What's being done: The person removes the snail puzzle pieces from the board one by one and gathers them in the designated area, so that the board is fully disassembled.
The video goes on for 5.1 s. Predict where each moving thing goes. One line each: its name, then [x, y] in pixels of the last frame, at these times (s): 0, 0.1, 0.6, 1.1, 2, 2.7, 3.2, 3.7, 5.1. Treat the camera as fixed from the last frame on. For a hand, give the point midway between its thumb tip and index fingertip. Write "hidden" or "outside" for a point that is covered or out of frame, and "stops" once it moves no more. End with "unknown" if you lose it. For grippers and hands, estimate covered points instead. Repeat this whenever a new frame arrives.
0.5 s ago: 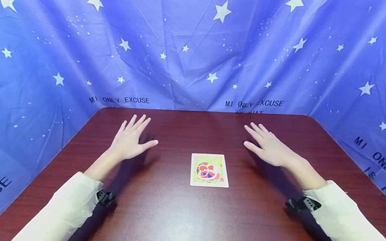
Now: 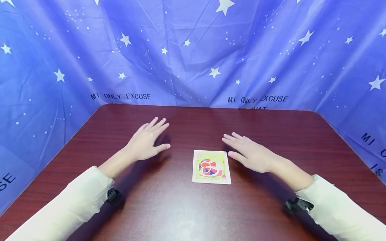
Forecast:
right hand: [228, 147] [226, 151] [214, 172] [212, 176] [212, 180] unknown

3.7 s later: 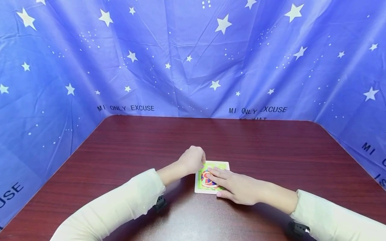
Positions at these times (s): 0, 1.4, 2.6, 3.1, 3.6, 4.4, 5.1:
yellow-green corner puzzle piece with pink mark: [203, 167] hidden hidden hidden [203, 167] [204, 165] [193, 163]
left hand: [206, 166] [205, 169] [205, 169] [205, 169] [205, 169] [207, 168] [195, 162]

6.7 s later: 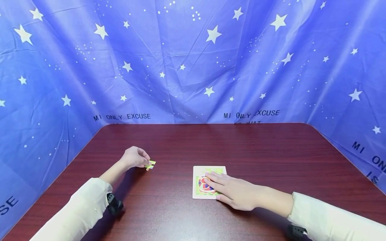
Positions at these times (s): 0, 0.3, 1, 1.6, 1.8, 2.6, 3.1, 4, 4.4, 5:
yellow-green edge puzzle piece with two tabs: [209, 170] [209, 170] [209, 170] [209, 170] [209, 170] [209, 170] [210, 171] [200, 165] [189, 164] [171, 164]
left hand: [151, 164] [151, 164] [151, 160] [186, 163] [199, 168] [209, 172] [210, 171] [199, 164] [188, 163] [169, 163]

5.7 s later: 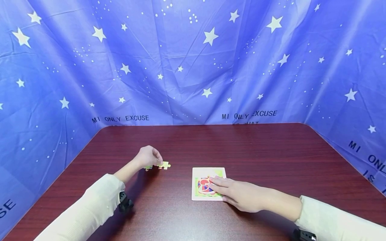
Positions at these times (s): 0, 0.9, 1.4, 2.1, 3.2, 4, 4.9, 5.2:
left hand: [163, 164] [162, 164] [163, 163] [192, 165] [219, 173] [218, 171] [219, 171] [219, 168]

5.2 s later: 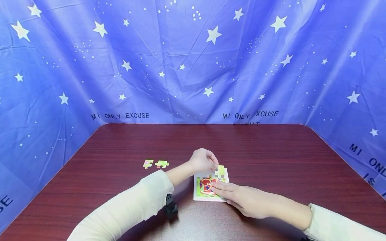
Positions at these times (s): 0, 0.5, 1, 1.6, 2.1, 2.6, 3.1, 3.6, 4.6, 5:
yellow-green corner puzzle piece: [220, 170] [205, 168] [187, 167] [182, 164] [180, 165] stops
left hand: [220, 168] [205, 165] [188, 164] [182, 162] [182, 163] [180, 164] [195, 167] [205, 185] stops

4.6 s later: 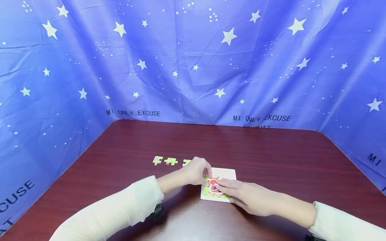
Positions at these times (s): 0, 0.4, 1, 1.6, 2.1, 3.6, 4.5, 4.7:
red and green snail shell puzzle piece: [209, 183] [209, 183] [209, 183] [209, 182] [210, 181] [177, 172] [155, 170] [155, 170]
left hand: [212, 183] [211, 183] [210, 184] [208, 186] [209, 184] [178, 170] [156, 170] [154, 170]

